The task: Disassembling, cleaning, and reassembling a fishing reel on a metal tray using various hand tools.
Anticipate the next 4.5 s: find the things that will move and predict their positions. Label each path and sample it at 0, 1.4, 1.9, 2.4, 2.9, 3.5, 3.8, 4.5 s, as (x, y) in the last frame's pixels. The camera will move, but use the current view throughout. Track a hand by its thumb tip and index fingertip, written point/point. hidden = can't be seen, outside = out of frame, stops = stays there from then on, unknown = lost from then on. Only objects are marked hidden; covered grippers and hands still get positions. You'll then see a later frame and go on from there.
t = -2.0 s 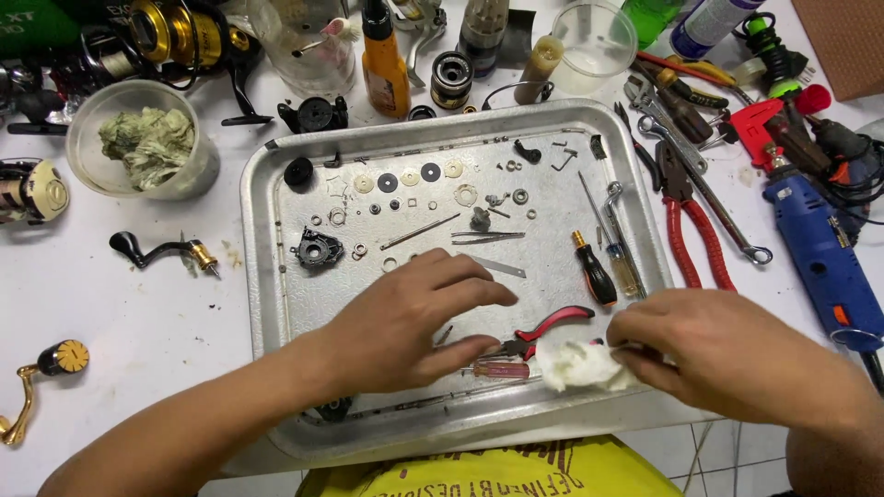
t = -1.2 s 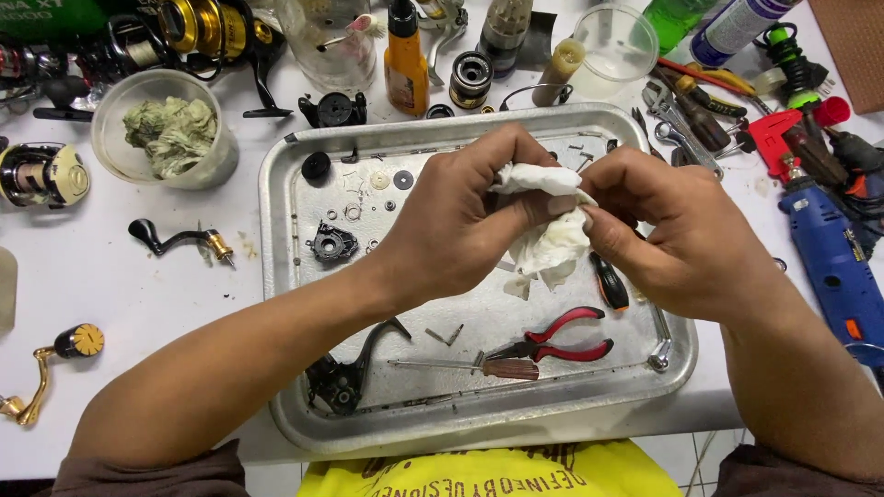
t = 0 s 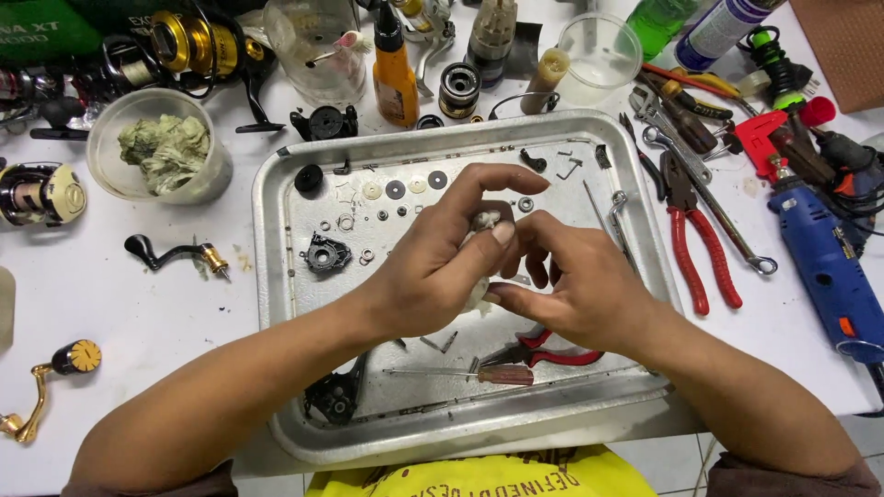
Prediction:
crumpled white tissue: (482, 262) (578, 364) stops
silver offset ring wrench: (622, 232) (622, 232) (622, 232) (622, 232) (622, 232) (629, 281) (658, 245) (379, 270)
brass pinion gear shaft: (486, 220) (451, 281) stops
left hand: (511, 228)/(541, 191) (406, 316)/(431, 286) (389, 288)/(417, 264) (376, 263)/(382, 252) (364, 248)/(368, 239) (366, 250)/(372, 246) (376, 267)/(386, 254) (384, 288)/(357, 304)
right hand: (493, 294)/(509, 253) (672, 242)/(712, 243) (670, 245)/(693, 245) (679, 178)/(710, 187) (615, 187)/(614, 179) (620, 229)/(639, 241) (711, 174)/(711, 185) (502, 261)/(506, 227)

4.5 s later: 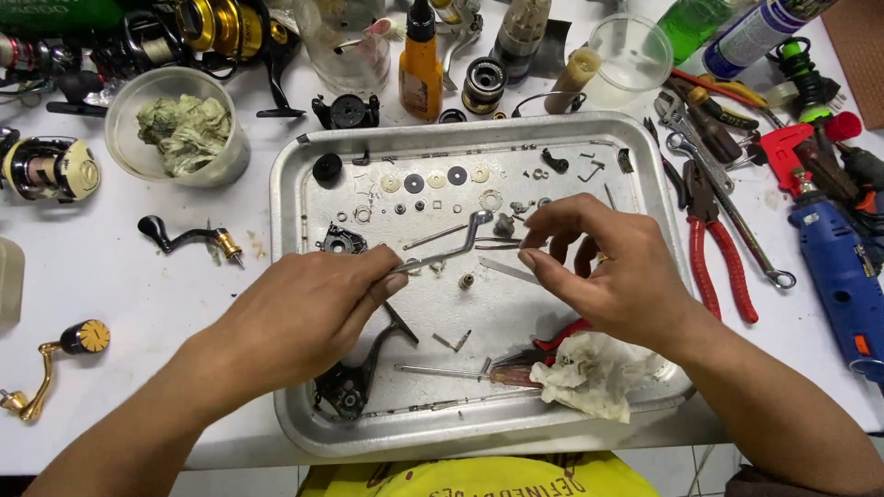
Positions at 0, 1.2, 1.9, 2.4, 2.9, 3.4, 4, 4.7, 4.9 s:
silver offset ring wrench: (407, 266) (366, 282) stops
left hand: (403, 285)/(374, 299) (397, 300)/(372, 279) (401, 303)/(381, 280) (403, 301)/(382, 283) stops
right hand: (524, 263)/(530, 229) (516, 277)/(513, 247) (519, 281)/(516, 250) (516, 286)/(515, 256) (516, 289)/(513, 261) (515, 289)/(511, 260) (515, 289)/(512, 261) (548, 369)/(555, 327) (579, 402)/(580, 353)

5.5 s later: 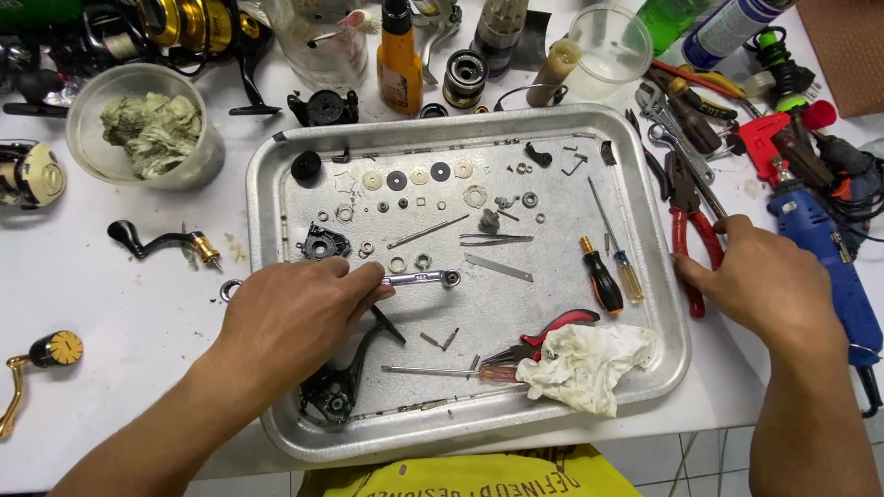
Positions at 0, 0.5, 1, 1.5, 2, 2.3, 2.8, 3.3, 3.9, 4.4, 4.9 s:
large red-handled combination pliers: (689, 218) (764, 200) (606, 210) (541, 238) (474, 271) (474, 284) (526, 276) (568, 273) (480, 291) (483, 283) (560, 281)
left hand: (388, 294)/(360, 291) (387, 293)/(359, 292) (385, 295)/(357, 288) (387, 295)/(357, 291) (385, 296)/(355, 298) (383, 296)/(350, 304) stops
right hand: (676, 257)/(727, 237) (753, 253)/(782, 201) (616, 278)/(617, 196) (567, 296)/(553, 213) (516, 315)/(489, 234) (512, 328)/(486, 252) (545, 314)/(531, 235) (578, 302)/(563, 230) (520, 326)/(488, 261) (509, 307)/(480, 248) (555, 296)/(545, 239)

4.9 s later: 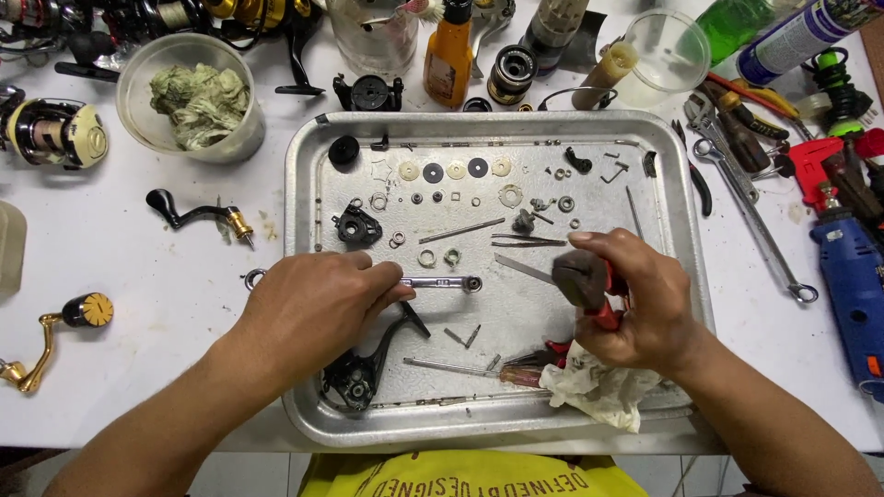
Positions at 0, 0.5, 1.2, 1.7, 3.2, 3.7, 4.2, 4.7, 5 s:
silver offset ring wrench: (373, 282) (372, 278) (449, 283) (466, 246) (726, 229) (780, 245) (759, 226) stops
large red-handled combination pliers: (598, 290) (594, 255) (733, 216) (725, 233) (740, 242) stops
brass pinion gear shaft: (472, 284) (472, 284) (472, 284) (472, 284) (472, 284) (472, 284) (477, 273) (501, 290) (494, 300)
short metal sleeve: hidden hidden hidden hidden hidden hidden (480, 277) (500, 289) hidden
left hand: (411, 293)/(374, 298) (410, 290)/(376, 291) (453, 299)/(450, 292) (467, 253)/(457, 266) (462, 285)/(448, 253) (465, 294)/(458, 286) (466, 277)/(474, 264) (478, 295)/(485, 284) (481, 305)/(482, 307)
right hand: (589, 305)/(587, 246) (597, 287)/(587, 215) (715, 255)/(763, 244) (711, 267)/(754, 250) (726, 142)/(735, 181) (697, 147)/(735, 176) (482, 303)/(497, 264) (493, 300)/(496, 280) (491, 309)/(489, 300)

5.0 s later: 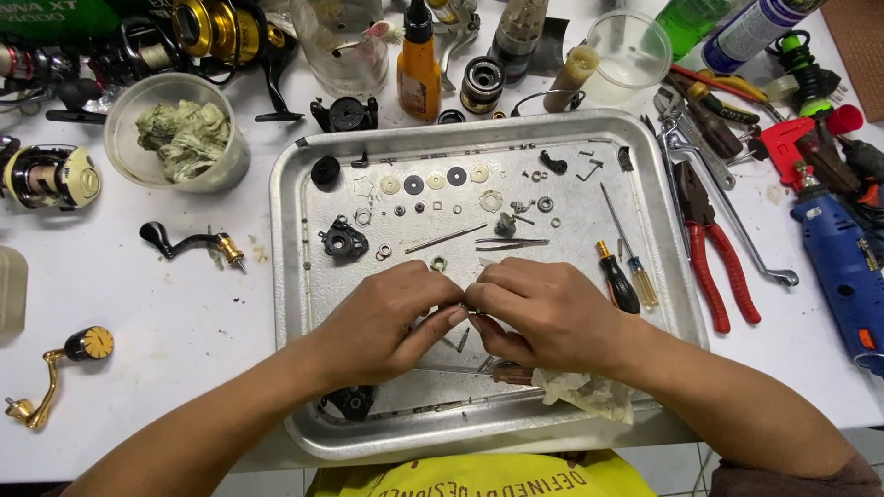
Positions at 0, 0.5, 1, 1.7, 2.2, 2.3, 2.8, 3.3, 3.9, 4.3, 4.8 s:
brass pinion gear shaft: (464, 306) (465, 311) (459, 295) (445, 270) (440, 268) (439, 268) (441, 275) (444, 275) (438, 265) (431, 253) (426, 253)
small silver bushing ring: hidden hidden hidden (472, 282) (472, 282) (472, 282) (472, 282) (472, 282) (472, 282) (466, 276) (457, 266)
short metal sleeve: hidden hidden hidden (514, 289) (522, 293) (526, 298) (485, 278) hidden hidden hidden hidden
left hand: (463, 312)/(466, 314) (452, 313)/(445, 326) (447, 303)/(446, 306) (438, 279)/(436, 283) (431, 276)/(430, 283) (431, 280)/(431, 284) (433, 290)/(433, 282) (438, 284)/(440, 275) (432, 271)/(433, 266) (428, 258)/(428, 249) (424, 259)/(424, 251)
right hand: (474, 315)/(472, 306) (478, 317)/(478, 307) (487, 283)/(474, 276) (509, 280)/(477, 280) (526, 302)/(497, 285) (530, 309)/(502, 288) (495, 280)/(491, 263) (499, 289)/(487, 276) (491, 299)/(488, 284) (477, 293)/(481, 277) (466, 269)/(470, 253)

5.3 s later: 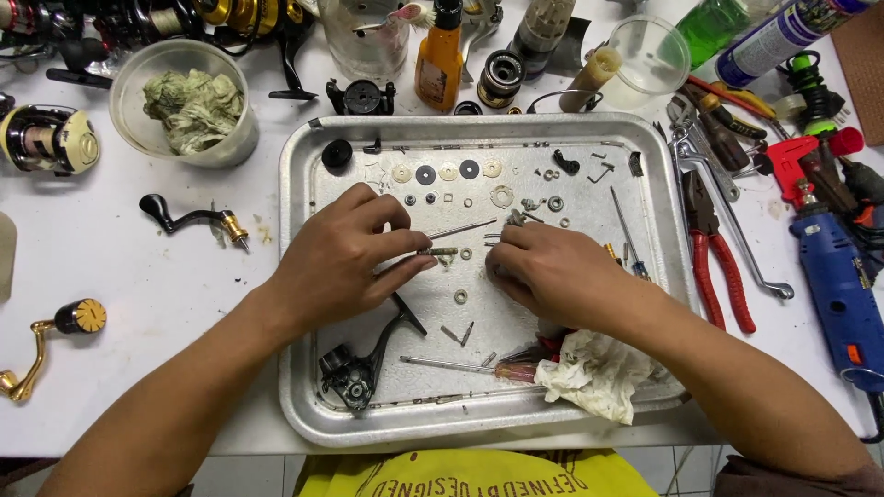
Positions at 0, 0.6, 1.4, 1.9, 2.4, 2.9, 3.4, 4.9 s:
crumpled white tissue: (595, 374) (595, 374) (595, 374) (595, 374) (595, 374) (595, 374) (595, 374) (598, 142)
brass pinion gear shaft: (438, 251) (438, 217) (437, 216) (450, 235) (453, 240) (481, 270) (485, 262) (485, 262)
small ball bearing: (460, 297) (460, 297) (453, 280) (447, 264) stops
left hand: (428, 254)/(426, 246) (430, 222)/(424, 217) (430, 220)/(426, 214) (432, 231)/(438, 222) (438, 244)/(438, 235) (417, 219)/(407, 223) (410, 234)/(404, 216) (599, 130)/(601, 121)
right hand: (504, 282)/(506, 267) (492, 252)/(494, 239) (463, 287)/(467, 270) (463, 252)/(462, 235) (469, 240)/(469, 234) (508, 274)/(508, 264) (554, 336)/(554, 296) (612, 142)/(622, 127)

